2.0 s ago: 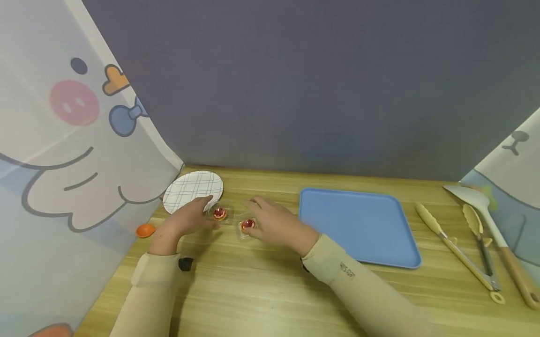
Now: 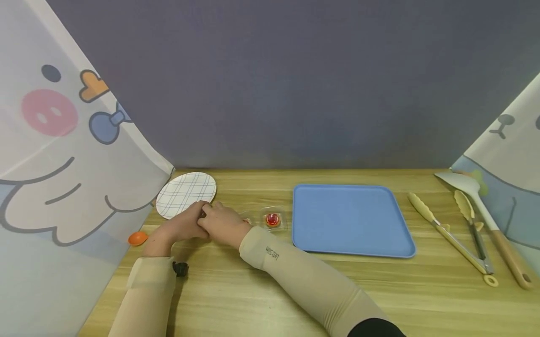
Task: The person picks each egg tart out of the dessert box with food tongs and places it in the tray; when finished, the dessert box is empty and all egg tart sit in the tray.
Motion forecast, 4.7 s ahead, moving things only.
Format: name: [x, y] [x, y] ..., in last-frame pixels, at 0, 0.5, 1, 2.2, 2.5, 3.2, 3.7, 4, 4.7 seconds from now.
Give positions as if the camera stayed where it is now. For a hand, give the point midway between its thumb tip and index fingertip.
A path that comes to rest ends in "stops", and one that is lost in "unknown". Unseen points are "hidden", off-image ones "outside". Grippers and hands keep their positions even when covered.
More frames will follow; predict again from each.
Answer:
clear plastic dome lid: [204, 215] [205, 217] [206, 218] [207, 220] [207, 220] [213, 207] [220, 194] [221, 193] [208, 259]
right hand: [199, 234] [202, 230] [202, 230] [207, 228] [208, 228] [206, 214] [215, 193] [216, 190] [205, 252]

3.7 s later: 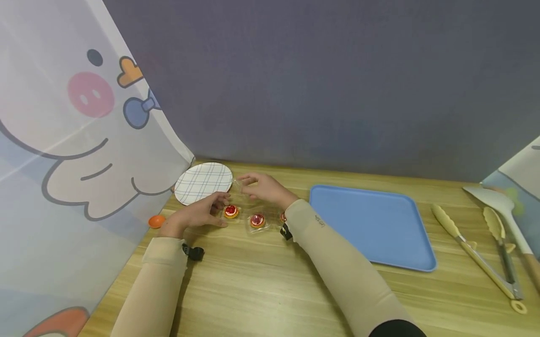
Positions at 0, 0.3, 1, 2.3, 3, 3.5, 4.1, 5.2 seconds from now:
clear plastic dome lid: [239, 187] [240, 185] [224, 249] [222, 272] stops
left hand: [225, 212] [225, 213] [225, 215] [221, 216] [220, 209] [237, 227] [246, 224] [249, 223]
right hand: [234, 185] [235, 182] [220, 242] [213, 263] [248, 228] [253, 224] [248, 225] [248, 224]

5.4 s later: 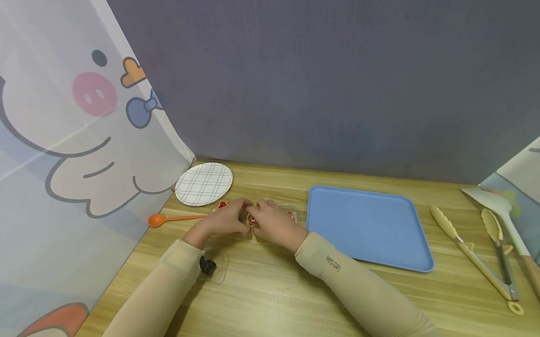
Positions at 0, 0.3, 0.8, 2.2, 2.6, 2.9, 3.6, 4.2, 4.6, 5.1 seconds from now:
clear plastic dome lid: [253, 220] [253, 220] [252, 220] [252, 218] [253, 218] [254, 216] [256, 213] [261, 198] [262, 207] [260, 245]
right hand: [247, 223] [247, 224] [248, 224] [247, 226] [249, 227] [249, 224] [247, 217] [254, 200] [258, 203] [254, 247]

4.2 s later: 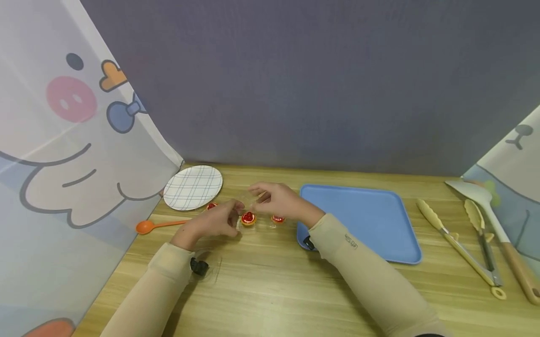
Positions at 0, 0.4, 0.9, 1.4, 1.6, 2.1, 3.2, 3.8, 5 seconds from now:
clear plastic dome lid: [251, 199] [253, 209] [252, 248] [249, 255] [253, 257] [249, 264] stops
left hand: [238, 225] [239, 227] [238, 227] [236, 231] [235, 229] [245, 214] [270, 217] [271, 220] [274, 224]
right hand: [245, 201] [248, 205] [246, 249] [245, 253] [248, 255] [263, 233] [274, 220] stops

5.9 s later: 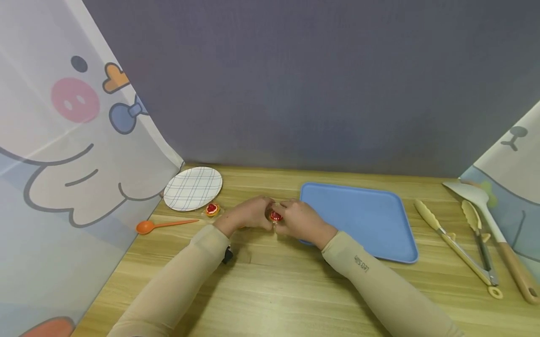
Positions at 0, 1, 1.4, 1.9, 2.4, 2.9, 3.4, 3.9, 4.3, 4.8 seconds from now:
clear plastic dome lid: [275, 215] [276, 214] [280, 205] [289, 198] [289, 199] [279, 218] [274, 227] [271, 249] [260, 268] [260, 268]
left hand: [274, 222] [271, 223] [271, 219] [272, 222] [273, 222] [272, 221] [267, 224] [254, 237] [242, 246] [235, 245]
right hand: [273, 220] [274, 217] [278, 209] [288, 197] [291, 200] [281, 221] [278, 231] [278, 247] [270, 249] [294, 236]

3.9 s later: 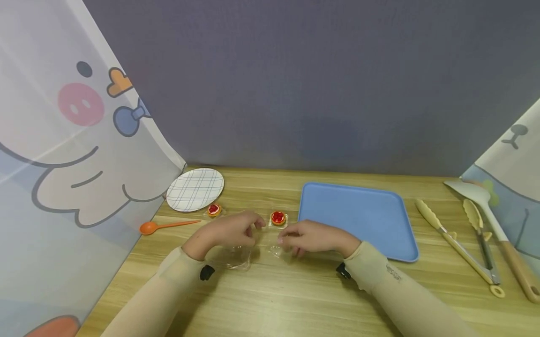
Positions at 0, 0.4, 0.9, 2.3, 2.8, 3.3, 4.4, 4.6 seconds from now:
clear plastic dome lid: [273, 249] [262, 267] stops
left hand: [255, 237] [243, 246] [237, 245] [200, 207] [207, 209] [210, 211] [209, 218] [209, 218]
right hand: [278, 246] [271, 248] [294, 235] [482, 221] [479, 232] stops

